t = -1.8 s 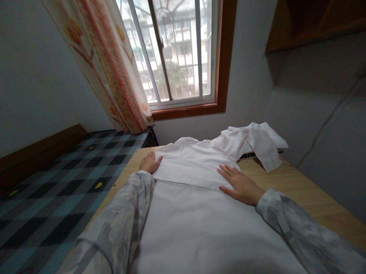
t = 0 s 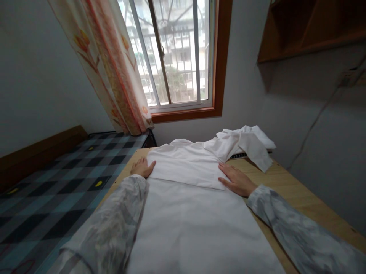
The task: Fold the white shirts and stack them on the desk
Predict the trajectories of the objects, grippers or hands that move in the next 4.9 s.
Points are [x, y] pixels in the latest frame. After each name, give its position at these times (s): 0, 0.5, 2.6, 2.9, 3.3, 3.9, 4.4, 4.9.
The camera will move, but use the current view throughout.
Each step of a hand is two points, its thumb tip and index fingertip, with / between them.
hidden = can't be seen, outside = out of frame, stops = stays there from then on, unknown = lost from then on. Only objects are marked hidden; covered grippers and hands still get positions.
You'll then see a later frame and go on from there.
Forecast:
left hand: [155, 161]/[148, 157] [173, 171]/[171, 163] [155, 172]/[152, 170] [154, 169]/[151, 173] [152, 176]/[150, 174] [158, 180]/[155, 180] [156, 181]/[158, 175] [157, 183]/[155, 176]

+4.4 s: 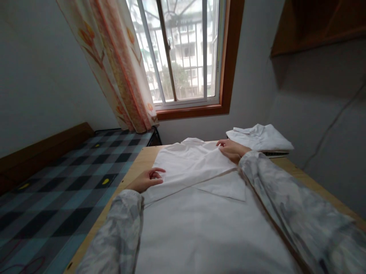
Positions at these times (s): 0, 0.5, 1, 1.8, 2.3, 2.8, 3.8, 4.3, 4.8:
left hand: [164, 181]/[165, 174] [165, 182]/[162, 176] [165, 177]/[159, 180] [155, 170]/[150, 175] [151, 166]/[148, 172] [152, 168]/[148, 170] [168, 183]/[167, 171] [183, 155]/[183, 147] [175, 152]/[171, 147]
right hand: [222, 150]/[217, 147] [222, 143]/[218, 135] [218, 168]/[217, 157] [223, 174]/[221, 163] [237, 166]/[233, 164] [237, 164]/[233, 162] [214, 154]/[219, 146] [202, 152]/[204, 143] [205, 150]/[208, 143]

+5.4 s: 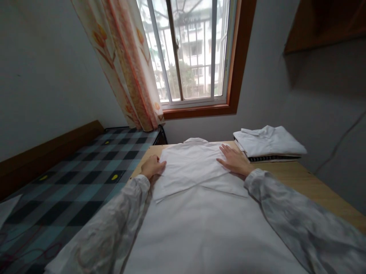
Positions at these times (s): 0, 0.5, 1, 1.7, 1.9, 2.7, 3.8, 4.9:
white long-sleeved shirt: [200, 192] [200, 188] [199, 186] [198, 189] [199, 188] [213, 189] [210, 187] [205, 191]
left hand: [165, 162]/[158, 162] [159, 160]/[158, 164] [160, 167]/[157, 170] [164, 176]/[161, 174] [166, 172]/[164, 168] [198, 166]/[194, 170] [183, 163]/[177, 168] [183, 173]/[181, 175]
right hand: [217, 159]/[218, 147] [218, 165]/[218, 155] [224, 169]/[220, 159] [213, 174]/[208, 165] [213, 174]/[208, 165] [213, 175]/[207, 165] [208, 168]/[207, 167] [189, 161]/[192, 155]

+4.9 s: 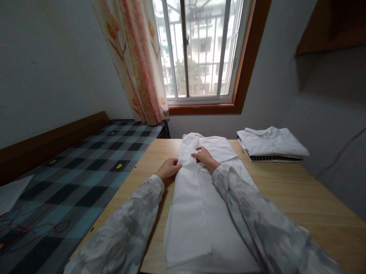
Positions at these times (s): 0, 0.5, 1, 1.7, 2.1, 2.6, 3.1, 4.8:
white long-sleeved shirt: [205, 184] [207, 183] [186, 181] [195, 184] [200, 187] [197, 189] [203, 190] [204, 190]
left hand: [186, 166]/[183, 167] [176, 178]/[173, 172] [167, 159]/[169, 159] [183, 164]/[188, 162] [176, 163]/[182, 157] [165, 163]/[172, 157] [171, 163]/[179, 156] [159, 155]/[157, 157]
right hand: [192, 155]/[195, 150] [216, 160]/[217, 156] [219, 172]/[219, 173] [236, 191]/[238, 188] [250, 175]/[245, 169] [240, 171]/[233, 162] [249, 173]/[240, 164] [259, 158]/[260, 159]

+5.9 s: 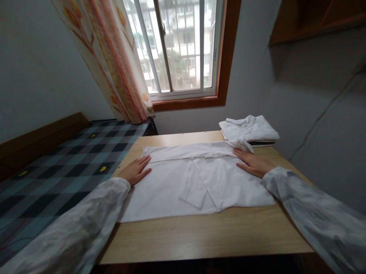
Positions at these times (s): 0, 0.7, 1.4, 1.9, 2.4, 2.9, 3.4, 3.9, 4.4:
white long-sleeved shirt: [193, 177] [195, 176] [197, 176] [200, 172] [195, 163] stops
left hand: [150, 169]/[152, 159] [127, 216]/[143, 194] [129, 209]/[137, 199] [129, 202]/[132, 196] [138, 161]/[137, 169] [145, 162]/[142, 168] [170, 162]/[169, 153] [187, 175]/[190, 162] [185, 170]/[185, 158]
right hand: [238, 165]/[231, 153] [272, 209]/[255, 181] [271, 203]/[257, 193] [272, 200]/[260, 194] [250, 152]/[248, 154] [246, 156]/[245, 158] [231, 157]/[229, 151] [215, 166]/[211, 158] [205, 170]/[202, 157]

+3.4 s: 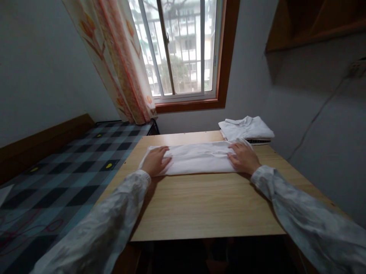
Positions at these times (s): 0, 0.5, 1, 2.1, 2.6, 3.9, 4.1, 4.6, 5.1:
white long-sleeved shirt: [197, 158] [197, 160] [196, 160] [197, 161] [188, 161] [181, 158] stops
left hand: [171, 158]/[171, 151] [187, 171]/[191, 160] [185, 167]/[185, 156] [171, 175]/[175, 162] [172, 170]/[179, 161] [213, 170]/[209, 169] [213, 171]/[216, 169] [234, 183]/[233, 177] [233, 181]/[226, 183]
right hand: [228, 154]/[227, 149] [214, 163]/[210, 156] [204, 167]/[201, 155] [246, 156]/[248, 152] [237, 162]/[236, 162] [229, 147]/[228, 145] [229, 150]/[227, 145] [232, 152]/[227, 149] [233, 154]/[233, 154]

